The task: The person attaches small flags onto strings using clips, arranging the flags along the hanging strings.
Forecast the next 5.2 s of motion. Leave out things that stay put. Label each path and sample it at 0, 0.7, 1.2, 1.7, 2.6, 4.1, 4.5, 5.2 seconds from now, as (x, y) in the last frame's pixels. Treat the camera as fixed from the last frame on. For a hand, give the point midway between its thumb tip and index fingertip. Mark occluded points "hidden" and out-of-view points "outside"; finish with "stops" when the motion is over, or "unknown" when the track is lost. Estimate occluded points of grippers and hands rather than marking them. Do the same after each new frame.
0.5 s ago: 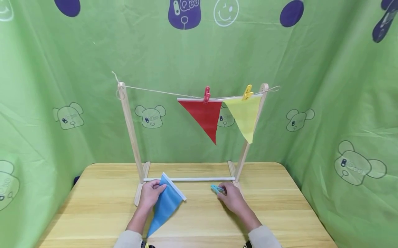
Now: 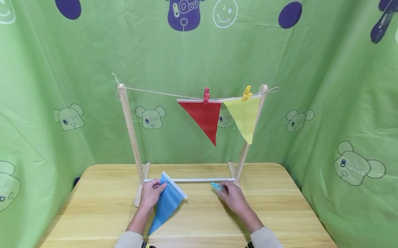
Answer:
blue triangular flag: (167, 200) (169, 195) (170, 192) (171, 187) (172, 182) (168, 167) (168, 163) (166, 152)
turquoise clothespin: (218, 187) (217, 180) (217, 178) (216, 174) (213, 168) (204, 155) (203, 149) (198, 136)
left hand: (176, 183) (176, 178) (177, 175) (177, 172) (176, 167) (170, 154) (169, 148) (165, 137)
right hand: (228, 188) (228, 181) (228, 178) (228, 174) (225, 169) (218, 155) (216, 149) (212, 137)

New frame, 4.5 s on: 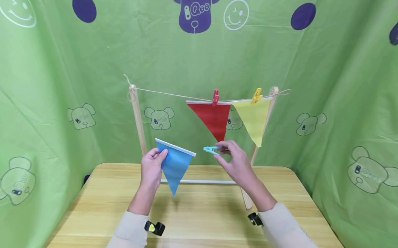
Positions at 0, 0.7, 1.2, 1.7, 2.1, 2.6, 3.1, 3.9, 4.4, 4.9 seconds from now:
blue triangular flag: (175, 163) (174, 153) (173, 147) (172, 143) (169, 137) (168, 132) (168, 125) (168, 121) (168, 119) (167, 117)
turquoise clothespin: (211, 150) (206, 138) (203, 131) (202, 125) (200, 118) (197, 108) (194, 95) (188, 91) (180, 88) (177, 88)
left hand: (177, 149) (174, 138) (173, 133) (170, 127) (168, 122) (166, 117) (167, 111) (166, 105) (165, 103) (166, 102)
right hand: (225, 151) (220, 138) (217, 132) (216, 125) (214, 118) (210, 109) (207, 96) (200, 90) (193, 87) (189, 87)

